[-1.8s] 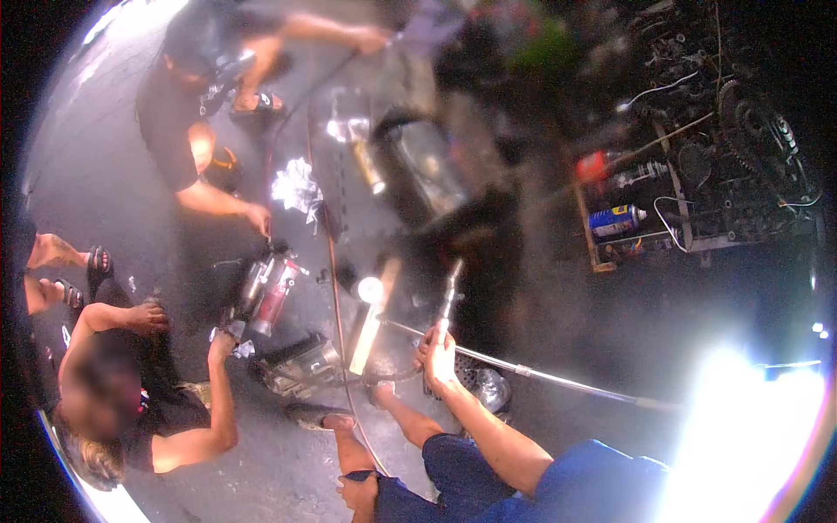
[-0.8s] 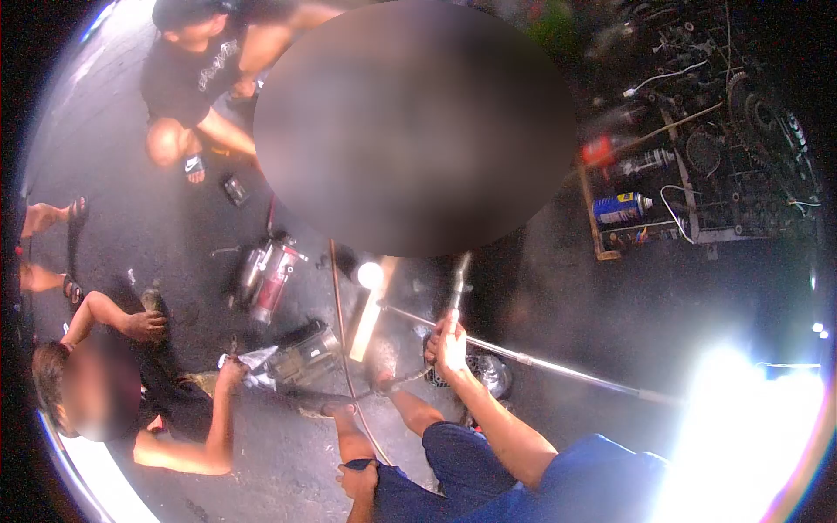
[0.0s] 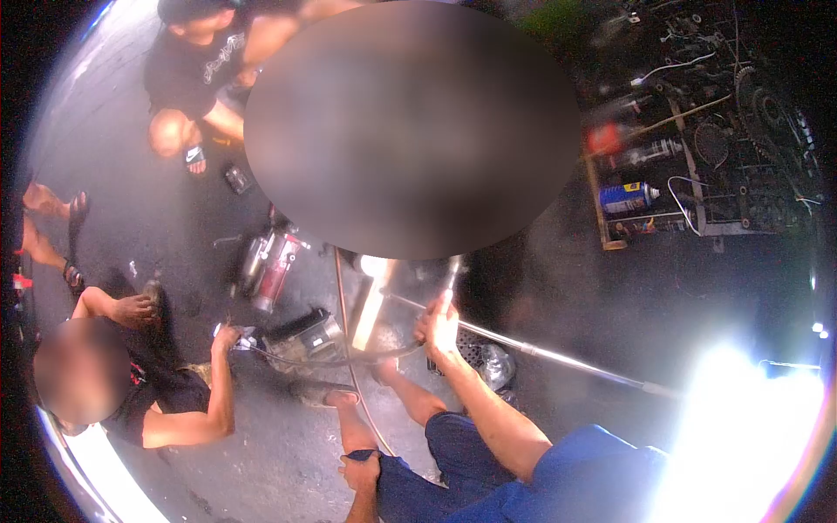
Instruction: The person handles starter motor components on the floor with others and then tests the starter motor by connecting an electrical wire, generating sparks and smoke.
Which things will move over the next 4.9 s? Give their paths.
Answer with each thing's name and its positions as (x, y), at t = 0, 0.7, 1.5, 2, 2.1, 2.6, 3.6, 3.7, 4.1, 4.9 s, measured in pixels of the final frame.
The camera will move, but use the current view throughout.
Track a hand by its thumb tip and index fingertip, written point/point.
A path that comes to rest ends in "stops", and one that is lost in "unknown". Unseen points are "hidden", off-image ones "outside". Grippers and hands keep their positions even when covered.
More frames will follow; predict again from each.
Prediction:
thick jumper cable with metal end: (449, 288) (446, 223) (446, 193) stops
right hand: (445, 291)/(431, 310) (446, 226)/(432, 248) (438, 200)/(436, 217) (438, 207)/(443, 218) (438, 208)/(444, 218) (438, 214)/(440, 216) (440, 209)/(439, 215) (439, 209)/(438, 217) stops

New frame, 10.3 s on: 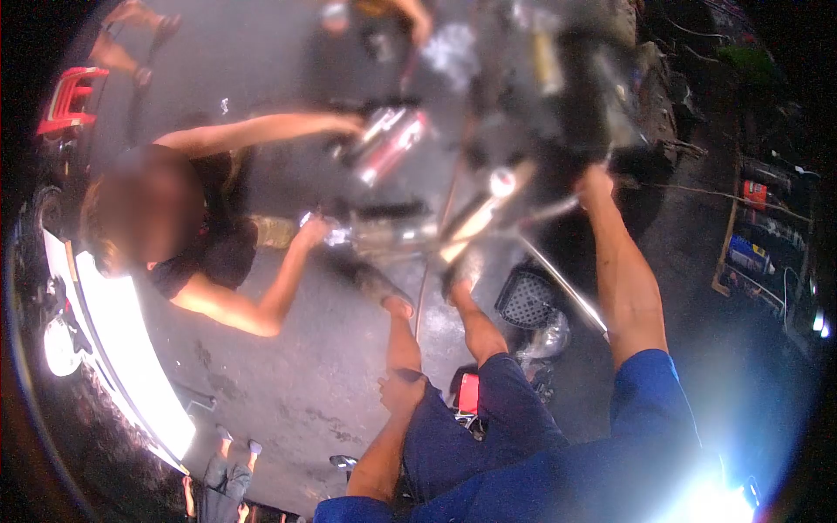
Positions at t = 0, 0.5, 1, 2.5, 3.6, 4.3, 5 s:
thick jumper cable with metal end: (605, 158) (605, 160) (606, 159) (602, 163) (609, 168) (607, 167) (603, 176)
left hand: (424, 380)/(388, 373) (422, 379)/(385, 370) (423, 378)/(385, 369) (385, 322)/(381, 324) (462, 235)/(397, 195) (492, 237)/(430, 198) (390, 466)/(389, 457)
right hand: (597, 162)/(585, 174) (600, 161)/(585, 172) (598, 161)/(586, 171) (599, 164)/(587, 181) (604, 169)/(591, 187) (604, 170)/(592, 183) (601, 181)/(587, 193)

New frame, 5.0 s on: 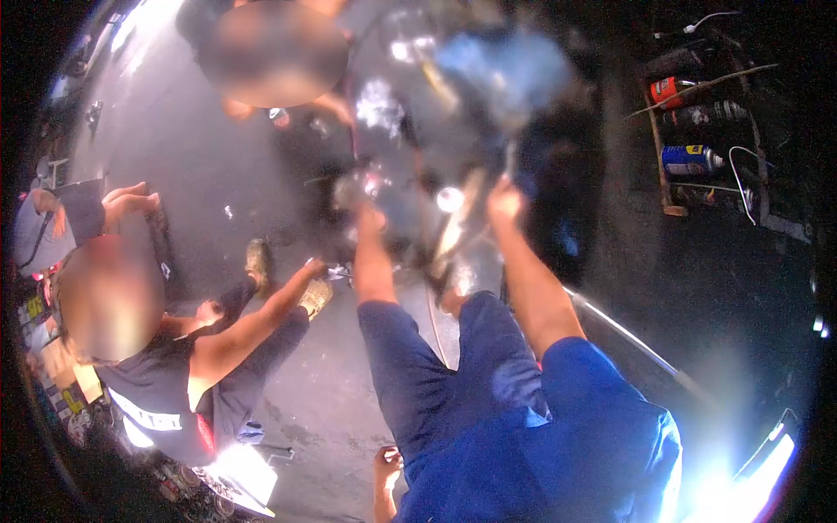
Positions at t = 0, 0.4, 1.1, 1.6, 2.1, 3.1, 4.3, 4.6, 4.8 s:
thick jumper cable with metal end: (507, 169) (503, 153) (507, 148) (505, 148) (505, 147) (506, 148) stops
left hand: (398, 456)/(396, 449) (405, 450)/(406, 441) (406, 442)/(405, 438) (406, 441)/(405, 438) (405, 443)/(406, 437) (408, 435)/(406, 430) (373, 407)/(372, 399) (380, 412)/(376, 403) (379, 412)/(375, 404)
right hand: (502, 176)/(502, 190) (500, 158)/(499, 173) stops

